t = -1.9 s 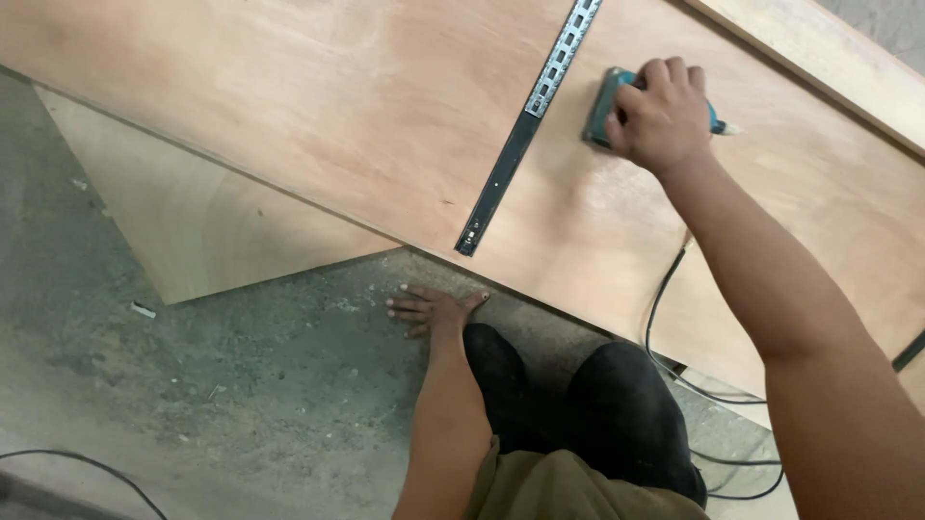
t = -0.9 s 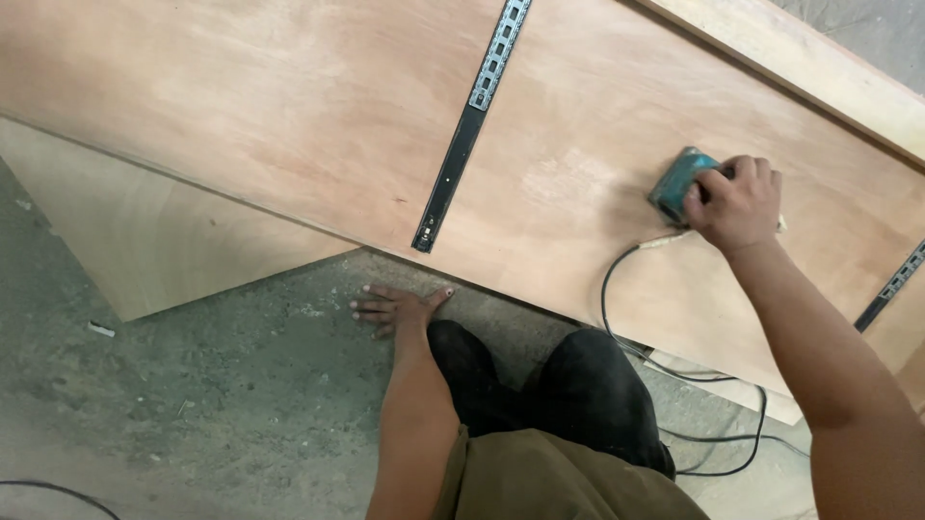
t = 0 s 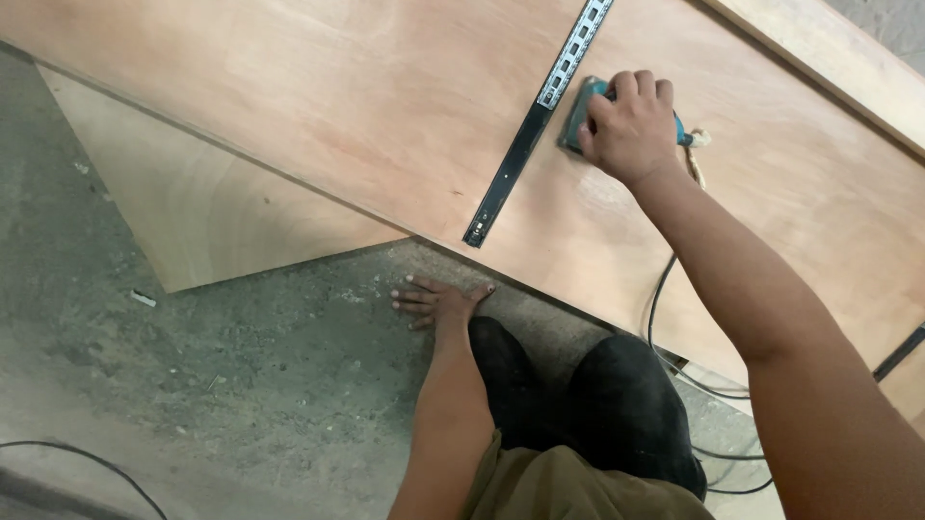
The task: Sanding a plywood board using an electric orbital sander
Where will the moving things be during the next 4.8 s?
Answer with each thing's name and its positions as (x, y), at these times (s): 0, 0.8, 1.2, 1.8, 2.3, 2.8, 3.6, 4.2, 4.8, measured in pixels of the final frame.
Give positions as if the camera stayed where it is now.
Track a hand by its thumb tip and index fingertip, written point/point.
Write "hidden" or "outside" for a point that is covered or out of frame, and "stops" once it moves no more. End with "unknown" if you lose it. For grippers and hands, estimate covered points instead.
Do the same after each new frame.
teal corded orbital sander: (619, 123) (719, 196) (752, 222) (602, 139) (679, 198) (730, 244) (580, 160) (705, 244) (625, 202)
right hand: (584, 124)/(602, 114) (696, 187)/(709, 188) (739, 213)/(747, 208) (572, 142)/(587, 135) (660, 194)/(674, 197) (715, 236)/(724, 232) (552, 158)/(568, 152) (687, 240)/(697, 236) (594, 204)/(611, 198)

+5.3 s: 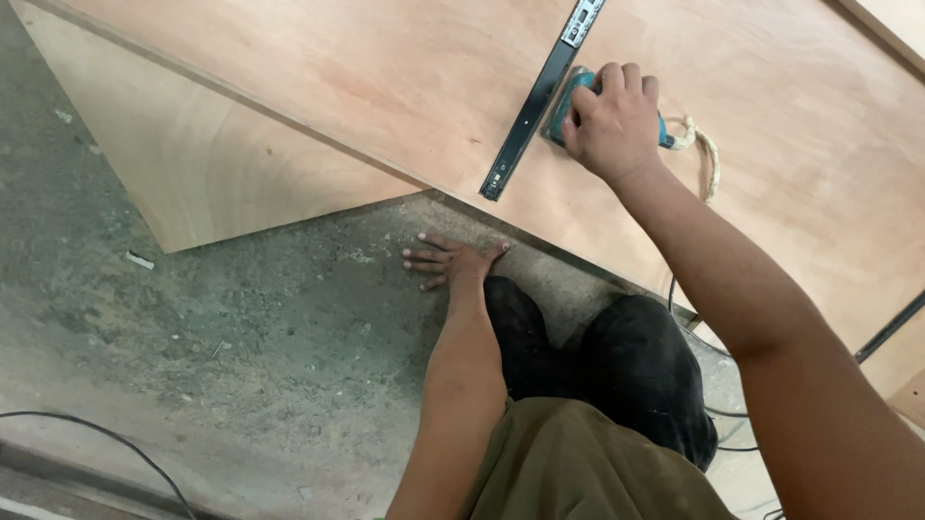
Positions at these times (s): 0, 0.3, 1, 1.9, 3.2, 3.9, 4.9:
teal corded orbital sander: (597, 114) (612, 139) (742, 234) (583, 135) (610, 177) (566, 157) (693, 270)
right hand: (569, 113)/(585, 108) (582, 142)/(600, 129) (727, 226)/(735, 221) (565, 135)/(577, 134) (592, 186)/(603, 178) (546, 169)/(559, 156) (682, 269)/(683, 258)

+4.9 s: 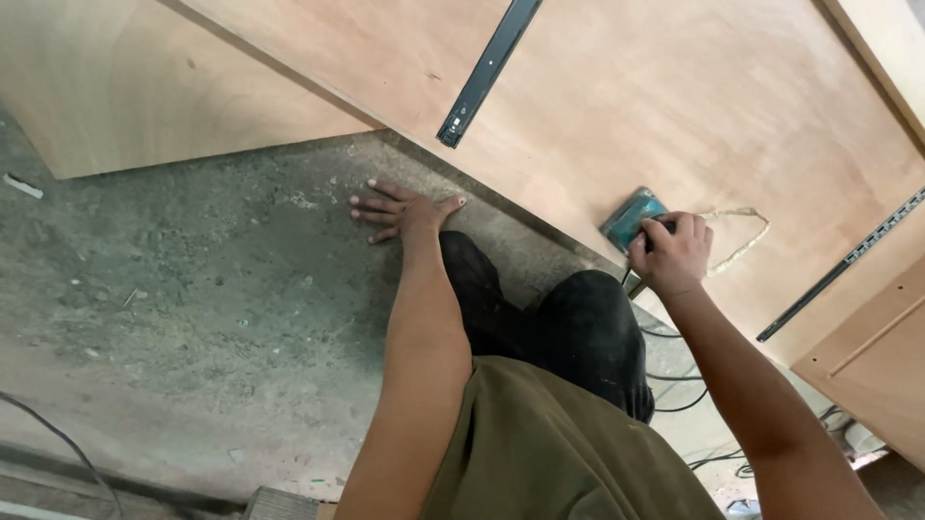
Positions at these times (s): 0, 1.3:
teal corded orbital sander: (649, 233) (617, 227)
right hand: (639, 232)/(641, 221) (600, 237)/(605, 225)

